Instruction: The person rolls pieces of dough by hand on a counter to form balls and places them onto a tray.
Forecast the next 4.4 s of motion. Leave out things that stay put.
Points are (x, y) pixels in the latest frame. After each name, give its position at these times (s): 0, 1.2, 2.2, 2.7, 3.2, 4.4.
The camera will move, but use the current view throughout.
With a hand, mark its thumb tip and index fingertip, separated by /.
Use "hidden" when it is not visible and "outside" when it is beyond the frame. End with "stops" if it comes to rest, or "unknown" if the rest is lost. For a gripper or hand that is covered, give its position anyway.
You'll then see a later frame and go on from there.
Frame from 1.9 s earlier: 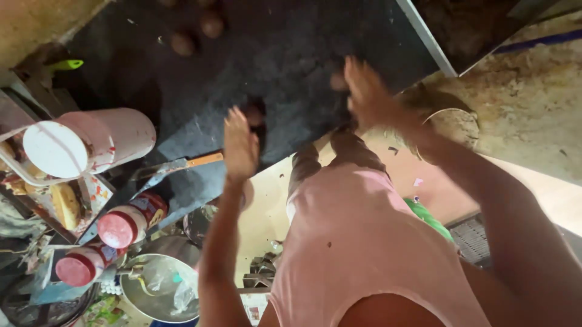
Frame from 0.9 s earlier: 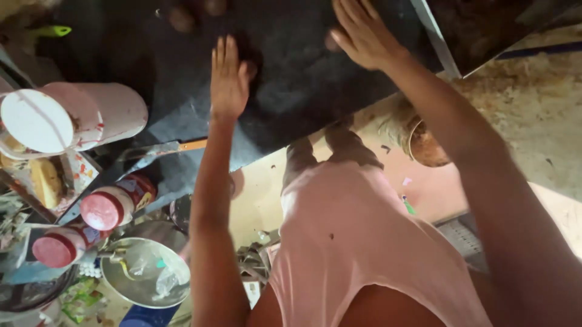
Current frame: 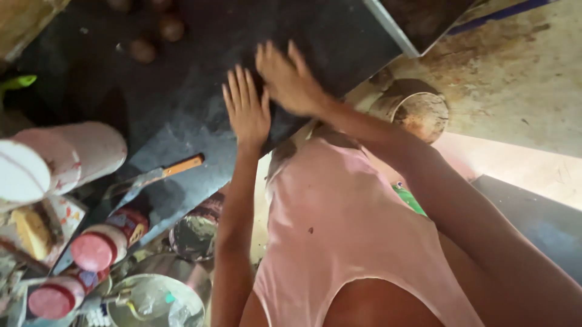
brown dough ball: (249, 102) (228, 83) (241, 116) (240, 118) (223, 110) (204, 128)
brown dough ball: (284, 80) (280, 45) (268, 96) (264, 95) (257, 79) (283, 71)
left hand: (261, 95)/(239, 75) (239, 70)/(216, 50) (250, 111)/(232, 94) (249, 113)/(229, 93) (231, 105)/(209, 88) (216, 144)/(194, 124)
right hand: (270, 90)/(264, 57) (256, 57)/(257, 17) (253, 102)/(247, 71) (250, 102)/(243, 69) (241, 89)/(234, 60) (295, 80)/(290, 50)

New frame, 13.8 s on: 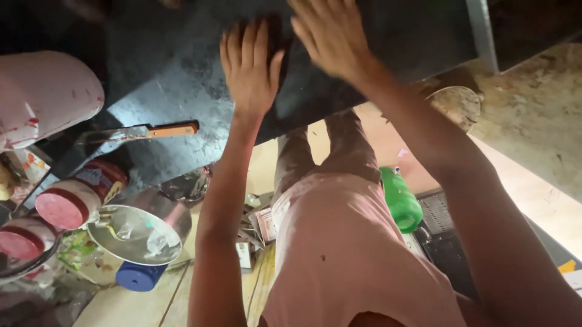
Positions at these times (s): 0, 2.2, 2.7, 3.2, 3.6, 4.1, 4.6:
brown dough ball: (259, 36) (265, 127) (249, 121) (226, 91) (242, 64) (259, 89) (259, 107)
brown dough ball: (327, 32) (335, 112) (355, 93) (346, 43) (325, 25) (311, 61) (323, 85)
left hand: (280, 55)/(264, 29) (279, 148)/(268, 124) (260, 145)/(245, 123) (223, 90)/(202, 59) (258, 47)/(234, 16) (279, 89)/(263, 63) (274, 130)/(260, 107)
right hand: (301, 30)/(301, 8) (322, 127)/(319, 99) (344, 109)/(341, 80) (340, 40)/(337, 12) (285, 26)/outside (285, 75)/(284, 35) (316, 120)/(308, 95)

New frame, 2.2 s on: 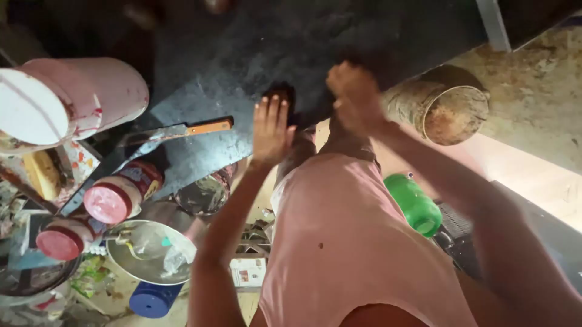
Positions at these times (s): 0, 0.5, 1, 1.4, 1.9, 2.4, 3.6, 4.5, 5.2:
brown dough ball: (277, 98) (263, 87) (241, 55) (256, 30) (273, 54) (271, 78) (269, 35) (298, 51) (259, 18)
brown dough ball: (348, 74) (365, 59) outside outside (323, 22) (335, 48) (373, 3) (346, 23) outside
left hand: (292, 120)/(281, 94) (274, 114)/(260, 89) (238, 53)/(218, 21) (271, 11)/outside (292, 54)/(277, 25) (287, 103)/(272, 78) (300, 49)/(279, 30) (316, 51)/(305, 22) (279, 4)/outside
right hand: (336, 91)/(332, 62) (355, 77)/(352, 47) outside outside (298, 39)/outside (328, 87)/(321, 59) (347, 20)/outside (328, 29)/outside outside

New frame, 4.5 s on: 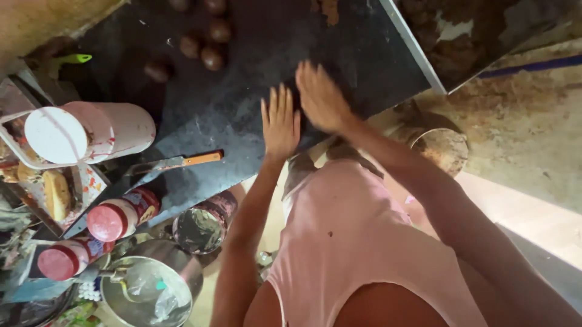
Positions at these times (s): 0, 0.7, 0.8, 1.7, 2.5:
brown dough ball: (282, 114) (251, 90) (250, 104) (252, 87) (260, 135)
brown dough ball: (318, 94) (323, 67) (337, 84) (340, 63) (321, 117)
left hand: (296, 113)/(286, 93) (266, 80)/(253, 58) (252, 110)/(242, 87) (266, 88)/(257, 66) (270, 154)/(262, 133)
right hand: (305, 98)/(303, 70) (313, 58)/(312, 28) (348, 97)/(343, 73) (321, 60)/(327, 26) (314, 148)/(312, 124)

